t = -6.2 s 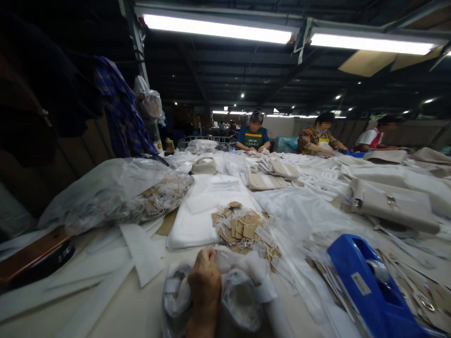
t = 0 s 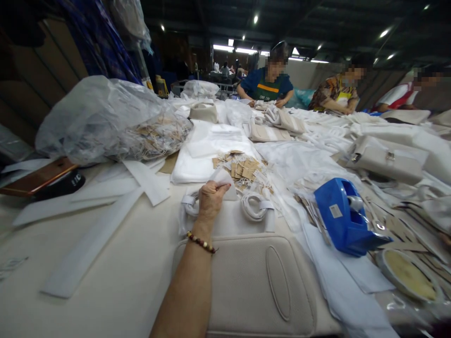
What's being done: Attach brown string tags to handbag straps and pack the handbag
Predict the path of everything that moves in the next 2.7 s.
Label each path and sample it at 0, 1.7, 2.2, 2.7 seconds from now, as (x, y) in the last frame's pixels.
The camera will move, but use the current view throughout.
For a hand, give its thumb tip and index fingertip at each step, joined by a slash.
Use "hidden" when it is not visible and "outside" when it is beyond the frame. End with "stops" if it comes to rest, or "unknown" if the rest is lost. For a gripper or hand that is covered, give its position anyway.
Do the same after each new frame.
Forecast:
beige handbag with coiled straps: (245, 284) (245, 284) (239, 270) (233, 257)
translucent white wrapping strip: (222, 183) (224, 184) (226, 190) (229, 229)
left hand: (229, 186)/(228, 189) (230, 185)/(230, 189) (227, 184)/(229, 187) (229, 236)/(233, 240)

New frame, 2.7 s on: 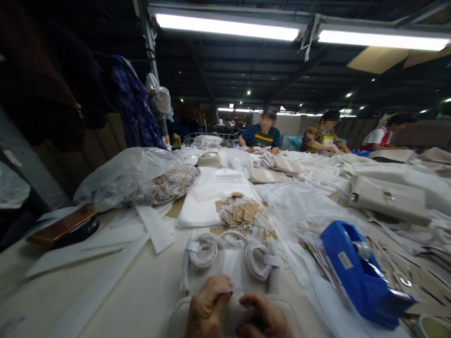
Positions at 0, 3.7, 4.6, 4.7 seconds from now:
beige handbag with coiled straps: (236, 321) hidden outside outside
translucent white wrapping strip: (231, 282) hidden (239, 308) (247, 318)
right hand: (243, 332)/(239, 306) (256, 160)/(256, 161) outside/(268, 319) outside/(260, 316)

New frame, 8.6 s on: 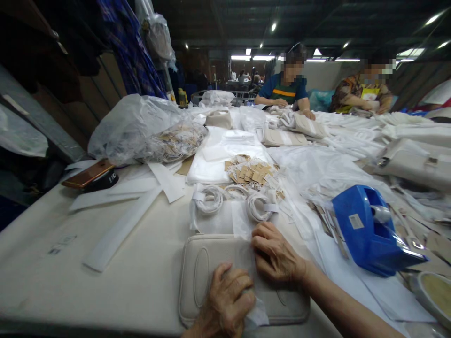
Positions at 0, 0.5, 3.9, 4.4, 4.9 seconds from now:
beige handbag with coiled straps: (242, 277) (238, 280) (241, 261) stops
translucent white wrapping strip: (245, 263) (243, 268) hidden hidden (240, 243)
left hand: (244, 298)/(254, 299) (243, 321)/(251, 311) unknown
right hand: (259, 253)/(258, 256) (259, 285)/(239, 265) (362, 229)/(359, 227) (419, 235)/(419, 248) (420, 283)/(424, 301)

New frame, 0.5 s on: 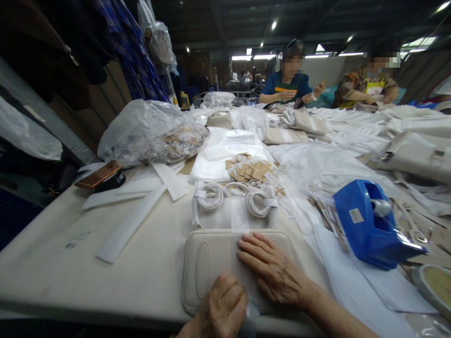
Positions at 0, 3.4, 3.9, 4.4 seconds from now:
beige handbag with coiled straps: (238, 269) (241, 252) stops
translucent white wrapping strip: (243, 258) hidden hidden (240, 236)
right hand: (258, 275)/(239, 256) (358, 219)/(355, 218) (417, 225)/(418, 238) (417, 271)/(422, 290)

